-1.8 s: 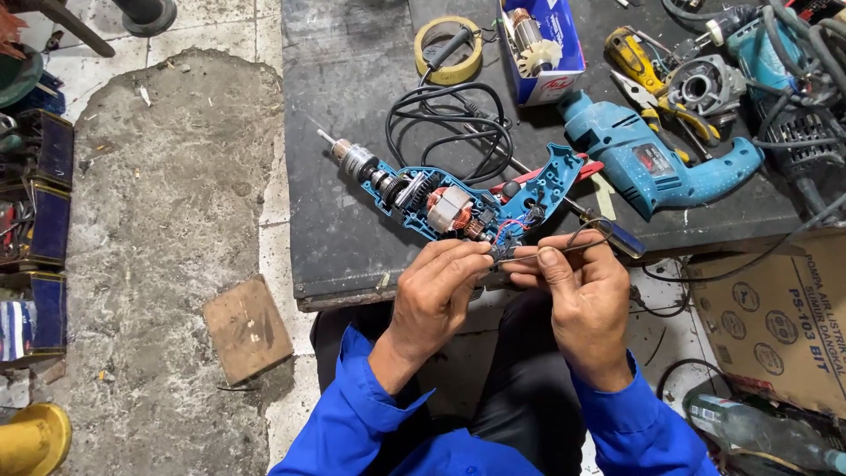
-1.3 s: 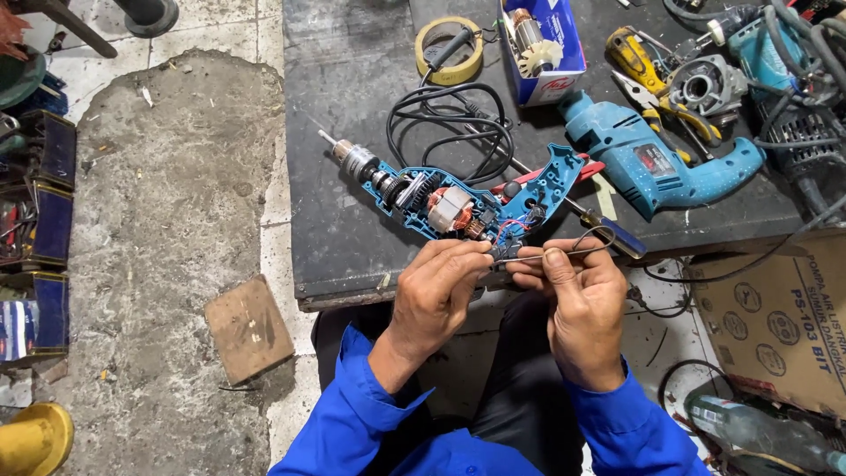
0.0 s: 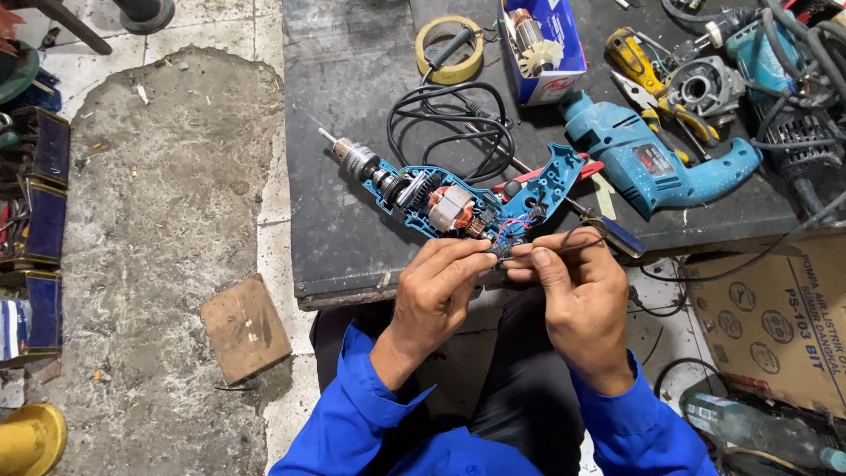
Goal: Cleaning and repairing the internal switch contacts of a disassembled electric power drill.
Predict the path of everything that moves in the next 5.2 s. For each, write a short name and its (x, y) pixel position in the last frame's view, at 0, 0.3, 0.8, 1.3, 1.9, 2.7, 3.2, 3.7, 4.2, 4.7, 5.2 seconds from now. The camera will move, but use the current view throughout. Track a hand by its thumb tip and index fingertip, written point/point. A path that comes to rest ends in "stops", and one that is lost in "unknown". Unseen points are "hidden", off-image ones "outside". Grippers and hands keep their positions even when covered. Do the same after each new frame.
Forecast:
black trigger switch: (505, 249) (507, 248) (509, 248) (511, 245) (502, 248) (491, 253) (504, 246) (498, 237) (496, 233) (507, 245) (507, 253)
thin looped metal wire pick: (578, 245) (586, 252) (588, 262) (582, 265) (560, 261) (524, 254) (566, 217) (571, 216) hidden hidden hidden
left hand: (486, 263)/(498, 260) (486, 262)/(500, 258) (487, 261)/(502, 257) (487, 260)/(501, 256) (488, 261)/(490, 238) (489, 259)/(491, 241) (487, 258)/(486, 235) (477, 247)/(475, 222) (479, 252)/(464, 230) (486, 262)/(471, 242) (487, 268)/(473, 247)
right hand: (541, 247)/(533, 249) (555, 250)/(546, 247) (559, 257)/(555, 254) (559, 264)/(555, 256) (549, 255)/(539, 238) (509, 248)/(499, 246) (547, 231)/(538, 230) (557, 227)/(547, 225) (494, 272)/(530, 228) (491, 256)/(521, 203) (491, 265)/(516, 223)

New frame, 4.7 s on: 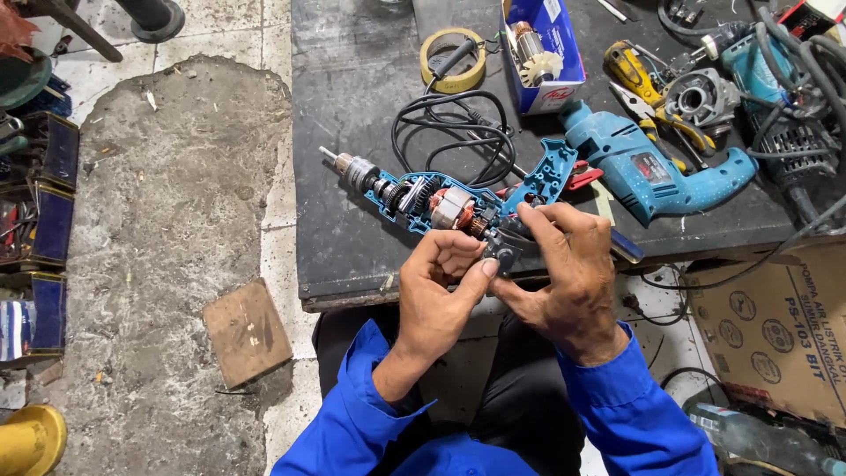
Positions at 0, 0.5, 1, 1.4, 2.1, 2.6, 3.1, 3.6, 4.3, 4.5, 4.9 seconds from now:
black trigger switch: (506, 246) (506, 254) (504, 254) (503, 255) (506, 254) (507, 254) (506, 255) (506, 254) (439, 259) (444, 269) (451, 264)
left hand: (486, 263)/(471, 243) (487, 269)/(473, 248) (481, 263)/(471, 245) (477, 258)/(475, 244) (479, 260)/(476, 245) (480, 260)/(477, 244) (482, 261)/(477, 243) (492, 272)/(477, 240) (416, 244)/(465, 248) (436, 243)/(458, 259) (450, 242)/(465, 224)
right hand: (490, 256)/(519, 205) (490, 266)/(514, 224) (490, 264)/(515, 218) (477, 270)/(513, 220) (478, 271)/(514, 218) (477, 272)/(514, 219) (480, 273)/(512, 223) (485, 267)/(512, 222) (560, 235)/(548, 226) (556, 234)/(547, 216) (555, 224)/(550, 191)

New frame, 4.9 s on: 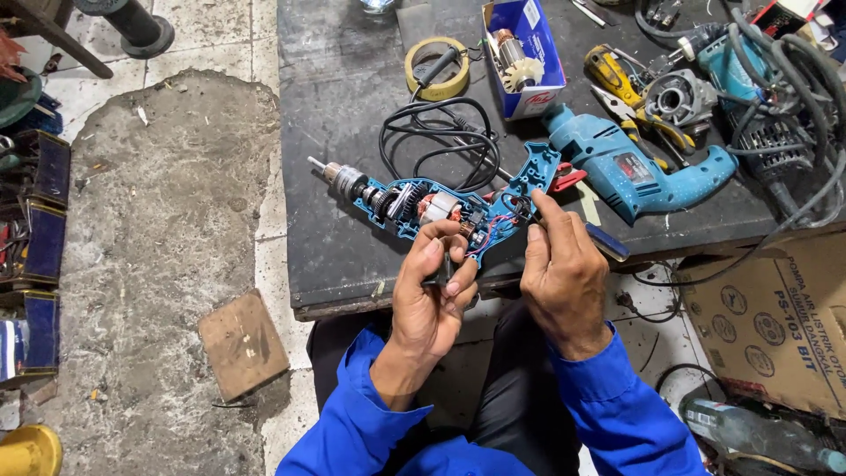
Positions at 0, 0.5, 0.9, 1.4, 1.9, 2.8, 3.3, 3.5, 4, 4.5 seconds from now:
black trigger switch: (439, 268) (432, 266) (434, 269) (435, 265) (410, 270) (360, 265) (326, 233) (309, 214) (281, 186) (369, 268)
opened blue drill with exposed motor: (440, 209) (440, 209) (440, 209) (440, 209) (440, 209) (432, 217) (396, 206) (378, 192) (357, 174) (351, 169)
thin looped metal wire pick: hidden hidden (537, 245) (560, 236) hidden hidden hidden hidden hidden hidden
left hand: (437, 247)/(452, 228) (404, 238)/(456, 213) (408, 242)/(457, 216) (409, 237)/(448, 246) (382, 242)/(421, 259) (383, 251)/(388, 252) (341, 219)/(348, 221) (327, 199)/(331, 201) (297, 170)/(304, 169) (395, 280)/(374, 246)
right hand: (539, 225)/(533, 193) (536, 244)/(525, 215) (551, 258)/(545, 241) (584, 252)/(577, 232) (598, 226)/(577, 206) (522, 225)/(527, 230) (478, 239)/(483, 254) (449, 239)/(453, 249) (411, 238)/(414, 238) (575, 214)/(561, 188)

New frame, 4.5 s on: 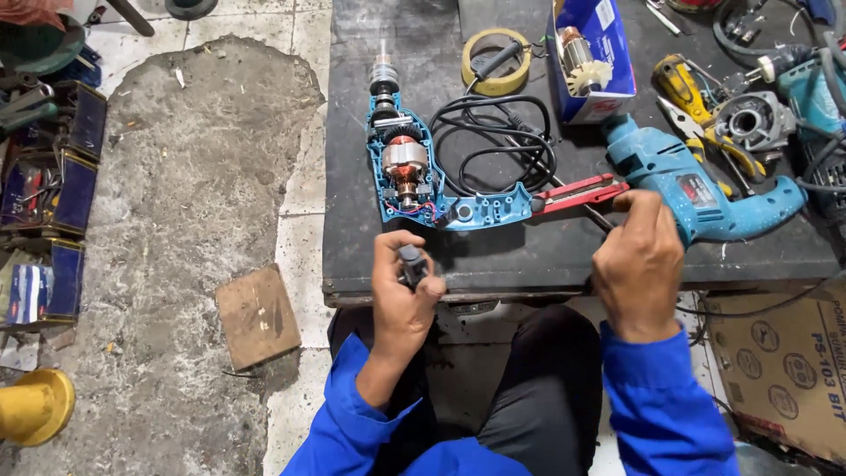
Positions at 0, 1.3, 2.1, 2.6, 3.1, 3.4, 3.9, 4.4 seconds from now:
black trigger switch: (414, 264) (418, 258) (419, 265) (437, 270) (456, 275) (474, 279) (483, 280) (489, 275)
red utility knife: (578, 194) (555, 214) (615, 228) (504, 314) (504, 322) (516, 320) (520, 324) (534, 322)
left hand: (443, 282)/(418, 242) (404, 237)/(446, 239) (400, 239)/(443, 235) (395, 238)/(458, 245) (410, 242)/(471, 245) (444, 247)/(485, 247) (465, 253)/(491, 235) (464, 252)/(492, 242)
right hand: (631, 232)/(621, 203) (589, 223)/(570, 214) (619, 243)/(682, 226) (503, 323)/(497, 291) (481, 325)/(490, 292) (474, 315)/(498, 288) (486, 307)/(498, 286) (512, 297)/(499, 289)

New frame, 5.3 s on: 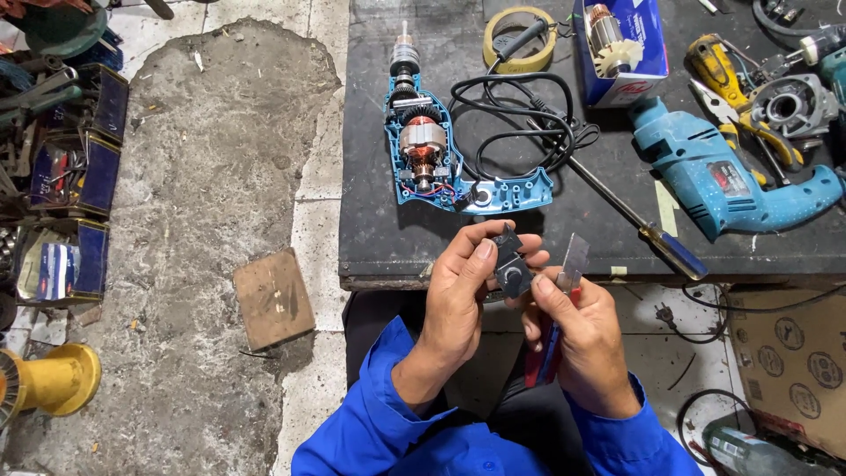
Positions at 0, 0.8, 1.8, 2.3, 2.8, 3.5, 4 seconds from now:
red utility knife: (553, 333) (551, 337) (551, 332) (564, 299) (572, 297) (579, 309) (580, 308)
left hand: (490, 244)/(510, 229) (503, 251)/(508, 220) (482, 237)/(497, 221) (500, 253)/(496, 224) stops
right hand: (540, 278)/(515, 297) (549, 270)/(523, 263) (545, 271)/(512, 303) (522, 283)/(521, 270) (523, 287)/(530, 273) stops

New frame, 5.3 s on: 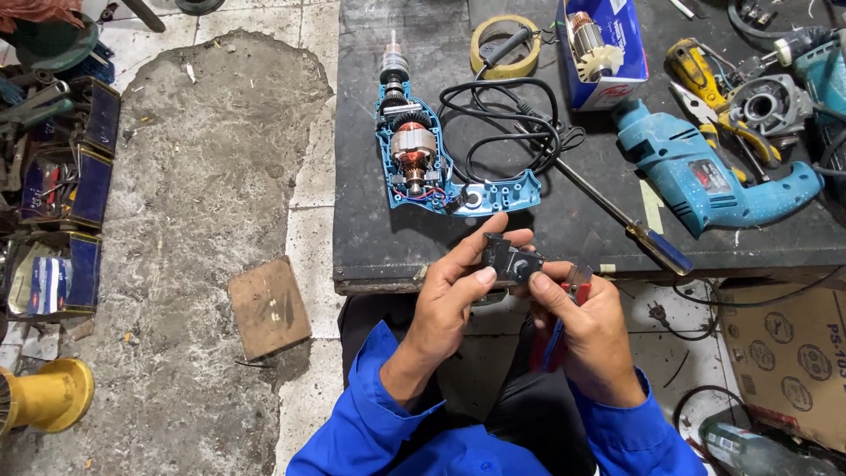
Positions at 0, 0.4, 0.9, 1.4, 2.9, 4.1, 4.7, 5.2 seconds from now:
black trigger switch: (510, 259) (503, 258) (477, 253) (464, 263) (463, 259) (463, 259) (460, 260) (475, 255)
red utility knife: (555, 331) (553, 330) (535, 314) (515, 297) (489, 287) (488, 284) (485, 286) (497, 278)
left hand: (492, 272)/(505, 216) (483, 256)/(494, 227) (461, 236)/(467, 232) (464, 246)/(456, 230) (444, 238)/(454, 225) (449, 246)/(455, 232) (450, 246)/(456, 232) (454, 244)/(462, 209)
right hand: (534, 276)/(523, 287) (531, 278)/(518, 278) (549, 298)/(519, 254) (521, 310)/(518, 256) (496, 304)/(490, 270) (495, 297)/(491, 272) (489, 301)/(489, 272) (503, 293)/(502, 264)

